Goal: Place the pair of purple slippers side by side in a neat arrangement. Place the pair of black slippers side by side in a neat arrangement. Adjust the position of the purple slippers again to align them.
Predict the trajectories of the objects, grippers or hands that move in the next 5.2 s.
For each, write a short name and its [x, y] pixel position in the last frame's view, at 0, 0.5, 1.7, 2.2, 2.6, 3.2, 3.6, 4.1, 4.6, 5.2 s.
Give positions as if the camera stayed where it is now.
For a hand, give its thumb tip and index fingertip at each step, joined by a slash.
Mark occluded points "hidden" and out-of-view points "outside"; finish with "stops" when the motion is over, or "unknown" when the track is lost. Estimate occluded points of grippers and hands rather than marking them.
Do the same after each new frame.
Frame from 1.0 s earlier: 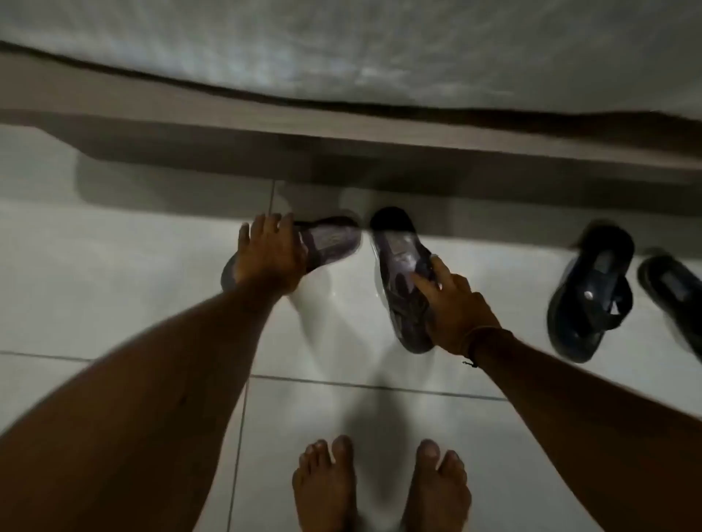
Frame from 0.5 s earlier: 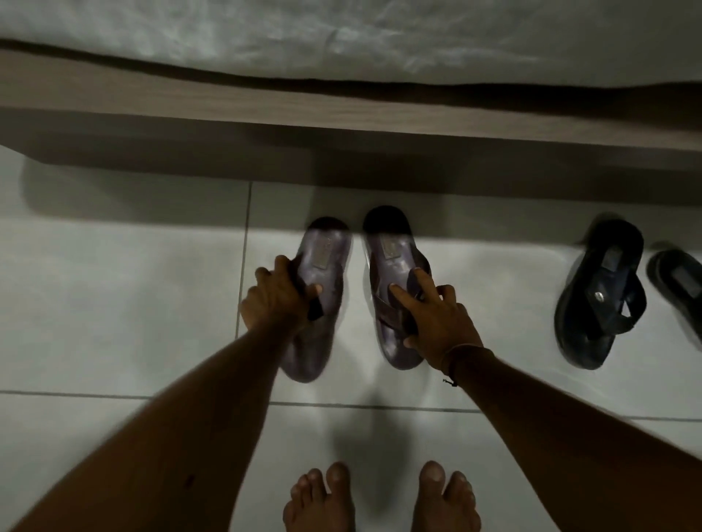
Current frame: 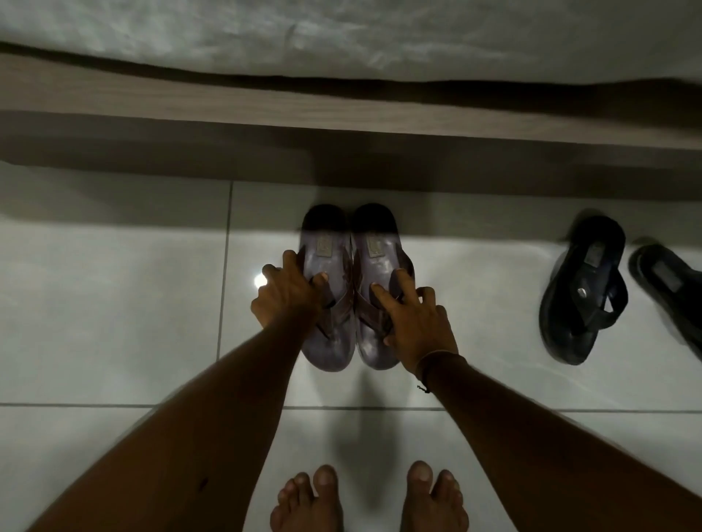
purple slipper: [327, 287] [321, 284] [321, 284] [321, 284] [321, 284] [328, 288] [325, 302] [322, 320] stops
purple slipper: [378, 286] [385, 283] [385, 283] [385, 283] [385, 283] [382, 286] [378, 301] [376, 318] stops
black slipper: [584, 289] [584, 289] [621, 291] [614, 288] stops
black slipper: [677, 294] [677, 294] [652, 290] [658, 287] stops
left hand: [324, 273]/[295, 266] [450, 332]/[404, 282] [635, 341]/[649, 261] [635, 360]/[647, 268] [453, 403]/[432, 299] [328, 347]/[318, 261] [322, 363]/[314, 277] [319, 381]/[313, 294] [318, 381]/[312, 293] [383, 408]/[376, 289]
right hand: [383, 337]/[377, 283] [573, 442]/[567, 350] [686, 341]/[691, 281] [701, 348]/outside [511, 358]/[506, 295] [393, 342]/[393, 272] [388, 361]/[387, 289] [385, 380]/[387, 306] [385, 381]/[388, 307] [492, 427]/[517, 321]

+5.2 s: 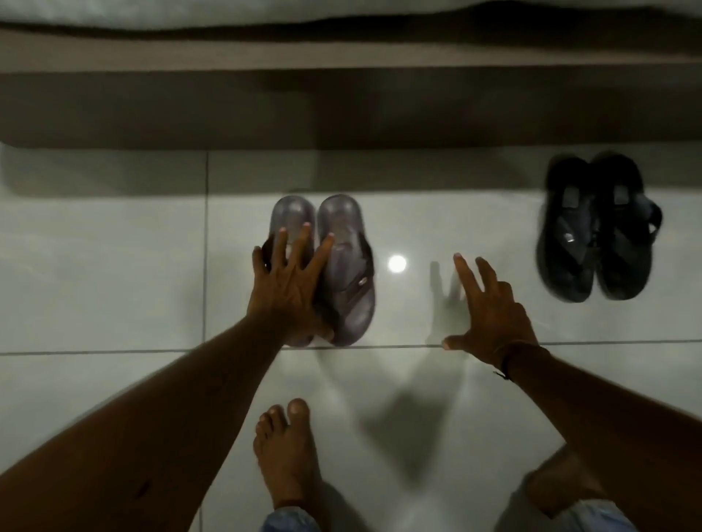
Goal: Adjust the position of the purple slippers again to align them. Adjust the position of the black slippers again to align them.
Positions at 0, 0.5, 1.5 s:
black slipper: [567, 228] [567, 228] [545, 266]
black slipper: [624, 226] [624, 226] [587, 264]
left hand: [341, 336]/[329, 231] [583, 286]/[576, 202] [553, 322]/[557, 244]
right hand: [440, 351]/[460, 255] [666, 294]/[662, 215] [608, 317]/[614, 245]

